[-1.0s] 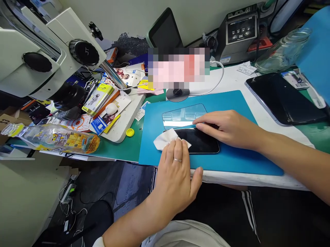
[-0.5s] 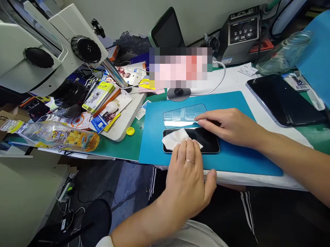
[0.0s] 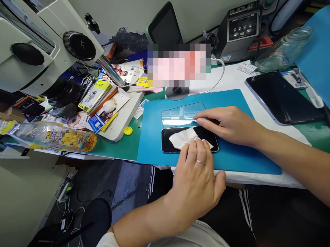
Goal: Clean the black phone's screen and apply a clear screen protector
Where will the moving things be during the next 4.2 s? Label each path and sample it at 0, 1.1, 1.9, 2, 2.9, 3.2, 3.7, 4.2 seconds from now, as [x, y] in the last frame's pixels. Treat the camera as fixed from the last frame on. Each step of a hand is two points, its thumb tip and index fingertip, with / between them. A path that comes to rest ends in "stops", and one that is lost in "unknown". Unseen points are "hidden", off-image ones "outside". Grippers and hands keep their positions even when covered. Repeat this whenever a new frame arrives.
white cleaning wipe: [187, 139] [198, 131] [195, 138] [195, 138] [192, 138] [190, 136] [184, 137] [190, 140]
left hand: [223, 166]/[208, 139] [242, 167]/[217, 134] [235, 172]/[212, 140] [235, 170]/[212, 140] [231, 169]/[208, 138] [228, 165]/[205, 135] [221, 161]/[201, 134] [227, 169]/[210, 140]

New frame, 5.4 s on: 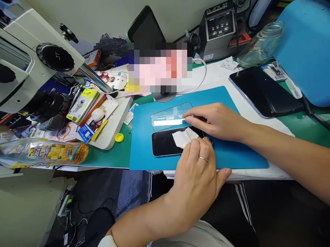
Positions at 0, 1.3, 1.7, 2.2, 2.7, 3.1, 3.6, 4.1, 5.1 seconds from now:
white cleaning wipe: [187, 139] [169, 133] [156, 141] [149, 145] [150, 145] [160, 134] [156, 134] [177, 129] [158, 134]
left hand: [229, 168]/[207, 139] [195, 160]/[188, 136] [178, 167]/[171, 142] [173, 175]/[163, 148] [174, 170]/[164, 145] [197, 156]/[178, 131] [182, 156]/[171, 131] [223, 162]/[197, 130] [187, 159]/[175, 132]

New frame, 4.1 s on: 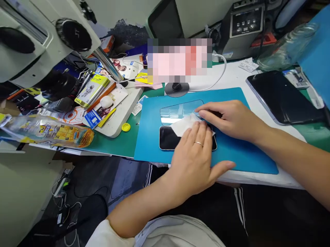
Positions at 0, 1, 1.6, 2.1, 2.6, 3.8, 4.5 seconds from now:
white cleaning wipe: [187, 126] [167, 128] [161, 134] [166, 135] [191, 128] [195, 135] [161, 131]
left hand: [233, 162]/[207, 128] [194, 155]/[185, 127] [189, 165]/[179, 135] [194, 169]/[184, 136] [239, 170]/[216, 131] [232, 174]/[216, 137] [186, 159]/[178, 131]

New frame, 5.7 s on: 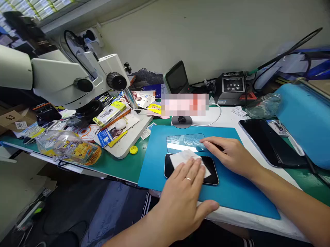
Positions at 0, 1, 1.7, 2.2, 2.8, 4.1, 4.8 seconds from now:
white cleaning wipe: [187, 162] [163, 158] [156, 144] [154, 145] [150, 147] stops
clear glass screen protector: [187, 143] [187, 143] [188, 144] [191, 143] [190, 162] [191, 168] [191, 167]
left hand: [217, 201]/[206, 165] [184, 188]/[178, 159] [157, 150]/[162, 150] [169, 145]/[166, 127] [177, 171]/[176, 146] [178, 177]/[174, 152] [178, 176]/[174, 152]
right hand: [205, 142]/[199, 144] [203, 140]/[198, 134] [198, 149]/[194, 130] [205, 143]/[198, 136] [199, 169]/[191, 153] [202, 181]/[186, 164] [200, 180]/[185, 163]

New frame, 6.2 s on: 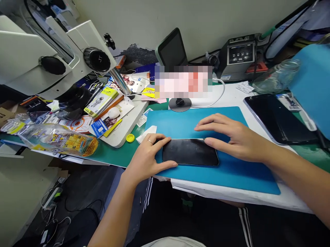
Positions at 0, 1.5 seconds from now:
right hand: [205, 141]/[193, 132] [203, 158]/[191, 136]

